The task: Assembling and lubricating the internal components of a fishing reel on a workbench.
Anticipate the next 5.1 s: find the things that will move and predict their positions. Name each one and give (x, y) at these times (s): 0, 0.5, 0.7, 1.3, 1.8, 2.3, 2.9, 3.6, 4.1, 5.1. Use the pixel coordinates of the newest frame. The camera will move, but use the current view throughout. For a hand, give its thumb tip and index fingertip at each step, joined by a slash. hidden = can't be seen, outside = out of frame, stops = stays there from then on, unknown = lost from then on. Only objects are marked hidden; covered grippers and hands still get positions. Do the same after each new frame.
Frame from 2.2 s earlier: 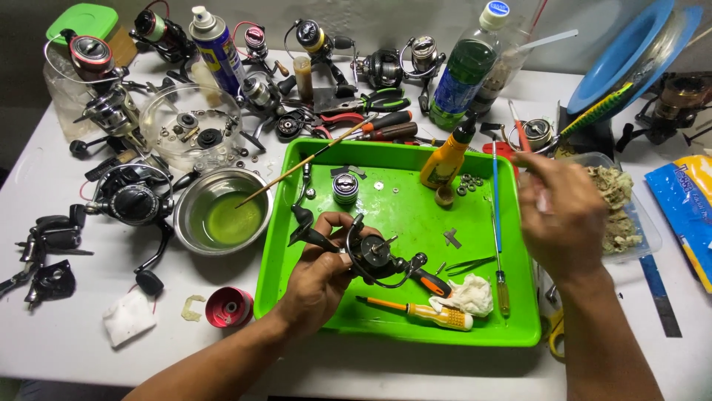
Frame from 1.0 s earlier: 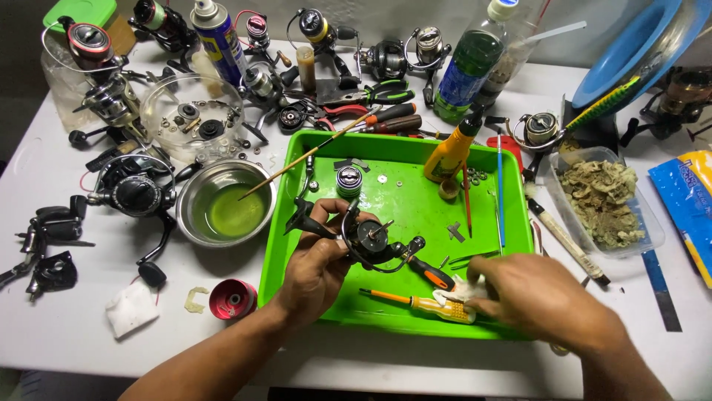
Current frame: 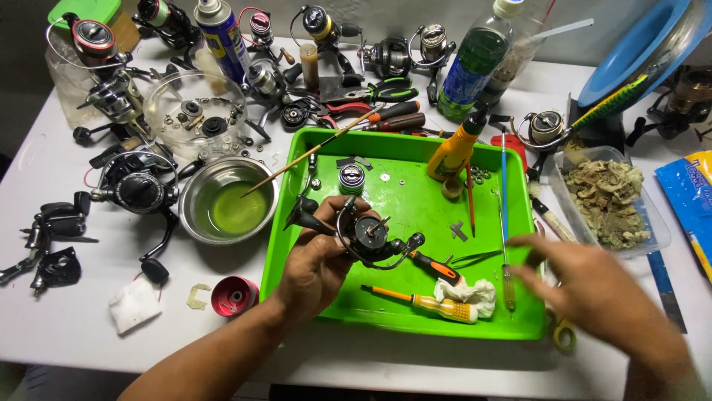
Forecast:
black spinning reel body with bail wire: (358, 234) (361, 233) (360, 233) (362, 232) (362, 229) (368, 230) (351, 230) (364, 249) (373, 269) (357, 242)
silver offset ring wrench: hidden hidden hidden (655, 226) (620, 223) (570, 216) (487, 205) (459, 268) (450, 277) (528, 192)
twisted stained cloth strip: (543, 230) (543, 230) (552, 223) (577, 202) (544, 169) stops
left hand: (343, 244)/(360, 206) (347, 247)/(360, 212) (346, 247)/(357, 211) (350, 248)/(362, 210) (351, 246)/(363, 209) (357, 247)/(368, 210) (338, 249)/(347, 205) (355, 258)/(373, 224) (366, 272)/(386, 242) (346, 247)/(363, 211)
right hand: (510, 284)/(506, 250) (548, 262)/(550, 249) (544, 258)/(559, 253) (657, 244)/(674, 234) (634, 238)/(644, 232) unknown

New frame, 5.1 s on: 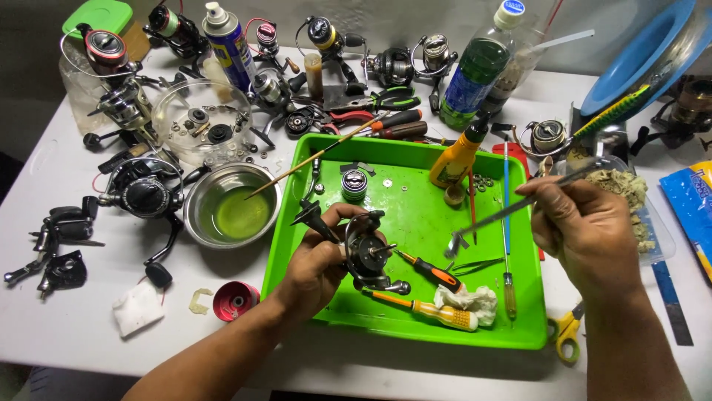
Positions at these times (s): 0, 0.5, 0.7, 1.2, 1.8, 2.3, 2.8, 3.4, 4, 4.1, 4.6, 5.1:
black spinning reel body with bail wire: (358, 248) (355, 250) (356, 258) (357, 268) (364, 281) (372, 306) (359, 265) (375, 305) (365, 270) (364, 273) (373, 300) (365, 267)
silver offset ring wrench: (528, 200) (504, 220) (476, 241) (449, 291) (439, 293) (444, 311) (441, 273) (442, 306) (446, 278) (447, 279) (447, 301) (447, 273)
left hand: (347, 253)/(364, 217) (342, 255)/(360, 219) (345, 250)/(365, 228) (363, 229)/(379, 241) (377, 248)/(390, 256) (401, 281)/(400, 295) (362, 244)/(375, 230) (404, 284)/(403, 294) (369, 261)/(379, 242) (373, 264)/(383, 246) (399, 279)/(409, 285) (374, 258)/(384, 232)
right hand: (540, 193)/(520, 194) (505, 251)/(510, 226) (491, 254)/(469, 221) (458, 294)/(452, 306) (441, 295)/(444, 304) (450, 312)/(459, 309) (438, 276)/(444, 295) (445, 310)/(456, 306) (448, 276)/(456, 294) (447, 278)/(453, 293) (451, 305)/(461, 303) (452, 273)/(455, 290)

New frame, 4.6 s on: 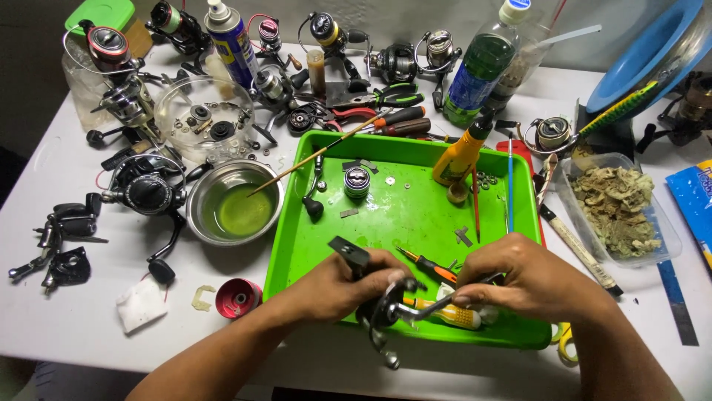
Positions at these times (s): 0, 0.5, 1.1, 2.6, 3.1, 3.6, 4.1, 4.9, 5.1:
black spinning reel body with bail wire: (375, 299) (367, 265) (368, 264) (368, 277) (367, 275) (367, 273) (359, 271) (353, 263) (348, 256)
silver offset ring wrench: (449, 300) (449, 271) (448, 271) (447, 278) (445, 277) (445, 276) (466, 287) (458, 276) (452, 266)
left hand: (401, 277)/(411, 283) (376, 256)/(386, 230) (373, 257)/(379, 227) (376, 251)/(392, 244) (371, 242)/(392, 236) (371, 239)/(393, 234) (364, 235)/(390, 237) (356, 221)/(379, 231) (353, 216)/(374, 222)
right hand: (453, 304)/(463, 301) (454, 272)/(457, 289) (442, 267)/(442, 284) (447, 275)/(454, 288) (444, 267)/(449, 286) (443, 267)/(448, 289) (462, 275)/(460, 294) (460, 270)/(459, 284) (455, 259)/(459, 275)

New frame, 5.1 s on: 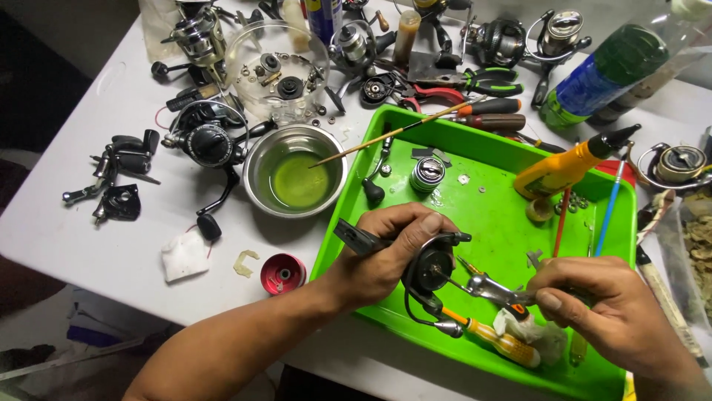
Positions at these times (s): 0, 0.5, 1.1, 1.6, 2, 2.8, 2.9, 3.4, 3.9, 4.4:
black spinning reel body with bail wire: (421, 265) (420, 256) (412, 251) (423, 261) (422, 261) (423, 262) (423, 263) (425, 264) (428, 266) (428, 271)
silver offset ring wrench: (530, 299) (518, 285) (502, 279) (504, 281) (508, 290) (506, 290) (509, 289) (495, 285) stops
left hand: (438, 222)/(456, 232) (436, 214)/(452, 227) (427, 209)/(447, 220) (436, 221)/(451, 229) (441, 221)/(457, 232) (440, 221)/(458, 234) (440, 222)/(458, 234) (443, 225)/(459, 234) (446, 232)/(460, 236) (447, 232)/(461, 242)
right hand: (540, 293)/(533, 308) (524, 282)/(523, 294) (499, 275)/(507, 300) (504, 279)/(512, 295) (512, 288)/(518, 307) (511, 289)/(514, 302) (513, 289)/(515, 302) (500, 286)/(503, 299) (499, 286)/(504, 299) (499, 289)/(511, 303)

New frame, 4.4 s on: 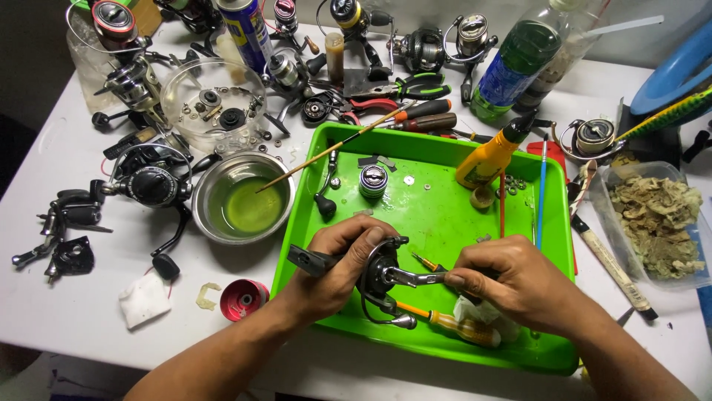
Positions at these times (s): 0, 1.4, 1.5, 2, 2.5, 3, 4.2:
silver offset ring wrench: (445, 277) (445, 276) (446, 275) (447, 278) (489, 286) (480, 297) (445, 285)
left hand: (380, 233)/(399, 240) (381, 232)/(399, 239) (379, 230)/(399, 238) (379, 232)/(399, 244) (364, 217)/(388, 236) (368, 227)/(397, 253) (374, 226)/(398, 243)
right hand: (446, 278)/(461, 289) (446, 277)/(464, 289) (444, 276)/(461, 288) (447, 278)/(471, 289) (490, 281)/(484, 300) (486, 294)/(486, 308) (447, 288)/(470, 300)

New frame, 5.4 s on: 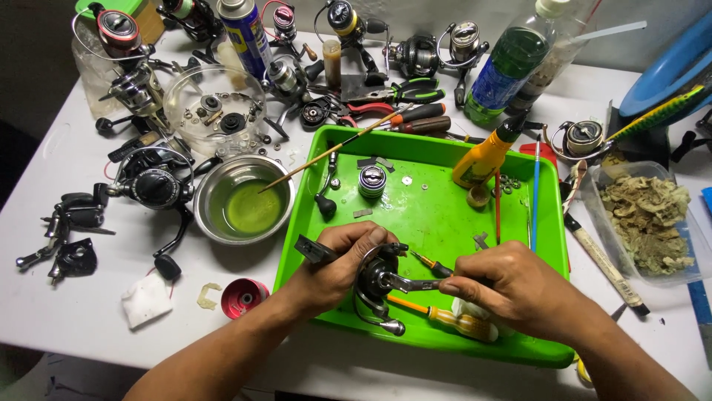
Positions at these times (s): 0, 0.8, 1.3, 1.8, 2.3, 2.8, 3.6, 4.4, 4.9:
black spinning reel body with bail wire: (370, 274) (354, 270) (359, 272) (360, 274) (357, 262) (358, 253) (342, 227) (347, 194) (358, 209)
silver offset ring wrench: (444, 284) (486, 249) (455, 296) (455, 292) (459, 274) (458, 272) (444, 240) (440, 238) (441, 254)
left hand: (382, 233)/(399, 252) (358, 216)/(388, 243) (365, 221)/(393, 246) (366, 225)/(394, 249) (361, 212)/(390, 236) (358, 207)/(388, 226) (340, 188)/(362, 195) (337, 195)/(342, 168) (344, 193)/(363, 175)
right hand: (442, 289)/(480, 300) (491, 252)/(485, 278) (463, 294)/(470, 307) (462, 291)/(472, 305) (462, 275)/(468, 290) (462, 272)/(467, 290) (445, 235)/(457, 253) (444, 248)/(450, 245) (439, 246)/(439, 227)

